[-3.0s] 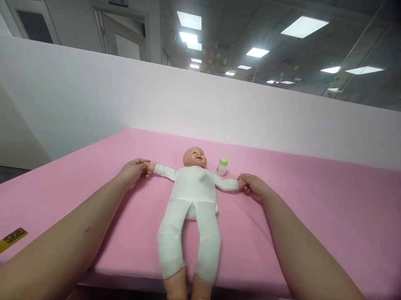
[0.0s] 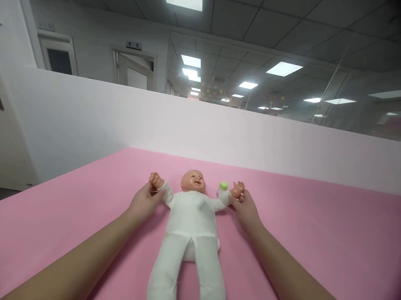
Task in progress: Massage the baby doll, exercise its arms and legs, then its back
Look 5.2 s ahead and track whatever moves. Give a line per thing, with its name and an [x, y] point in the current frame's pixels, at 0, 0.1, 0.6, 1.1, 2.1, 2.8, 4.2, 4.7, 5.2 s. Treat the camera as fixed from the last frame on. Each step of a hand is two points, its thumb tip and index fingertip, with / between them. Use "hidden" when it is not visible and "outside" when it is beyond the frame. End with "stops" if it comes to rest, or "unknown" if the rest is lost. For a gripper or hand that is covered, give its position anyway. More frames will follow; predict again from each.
right hand: [229, 196]/[235, 185] [221, 204]/[221, 189] [214, 218]/[201, 208] [230, 195]/[233, 186] [218, 207]/[213, 195] [225, 199]/[226, 188] [212, 215]/[203, 207] [230, 197]/[234, 191] [227, 199]/[233, 185]

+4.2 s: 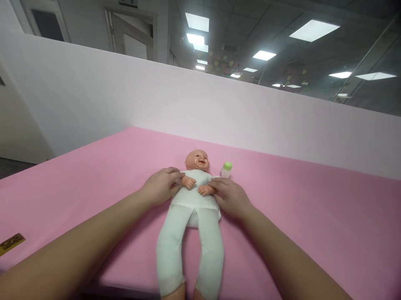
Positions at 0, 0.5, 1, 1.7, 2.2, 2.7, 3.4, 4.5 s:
left hand: [182, 184]/[186, 176] [165, 166]/[164, 165] [170, 168]/[167, 164] [182, 184]/[188, 176] [164, 166]/[162, 165] [170, 168]/[167, 163] [181, 186]/[189, 178] [166, 164]/[162, 159]
right hand: [215, 192]/[207, 185] [233, 177]/[237, 171] [230, 178]/[238, 166] [214, 192]/[205, 184] [235, 178]/[239, 171] [231, 179]/[238, 167] [213, 193]/[204, 185] [234, 176]/[236, 173]

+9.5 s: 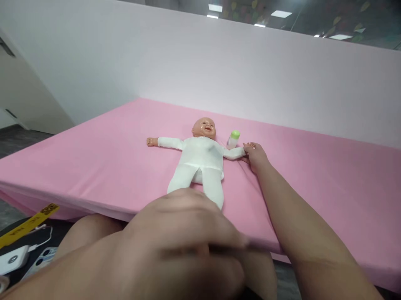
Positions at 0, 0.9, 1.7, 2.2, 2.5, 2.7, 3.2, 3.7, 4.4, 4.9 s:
right hand: [243, 148]/[249, 143] [243, 140]/[256, 131] [214, 158]/[205, 155] [239, 142]/[246, 132] [246, 150]/[253, 145] [243, 153]/[252, 147] [234, 144]/[246, 128] [211, 155]/[206, 153] [238, 140]/[246, 131] [241, 153]/[245, 149]

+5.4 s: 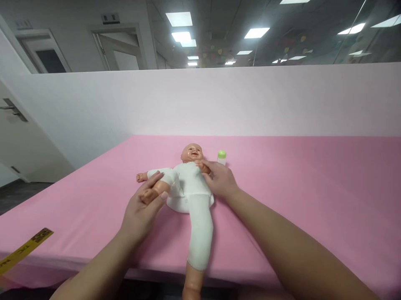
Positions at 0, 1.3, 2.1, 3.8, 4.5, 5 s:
right hand: [207, 173]/[201, 163] [232, 168]/[238, 165] [202, 178]/[195, 174] [209, 173]/[208, 160] [207, 181]/[206, 172] [234, 165]/[238, 163]

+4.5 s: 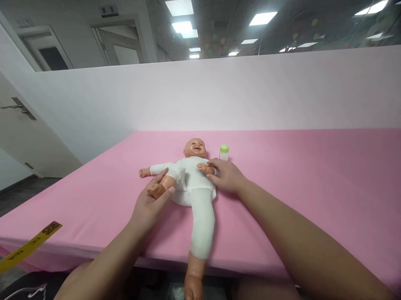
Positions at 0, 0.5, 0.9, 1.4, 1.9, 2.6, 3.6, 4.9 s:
left hand: [174, 186]/[166, 169] [150, 246]/[146, 217] [157, 225]/[149, 200] [185, 182]/[179, 167] [175, 209]/[168, 186] [162, 246]/[161, 215] [184, 190]/[178, 170] [172, 190]/[165, 171]
right hand: [209, 175]/[207, 167] [236, 160]/[241, 157] [232, 156]/[236, 149] [204, 175]/[195, 170] [213, 167]/[210, 157] [235, 159]/[240, 155] [207, 171]/[202, 164] [204, 173]/[196, 169]

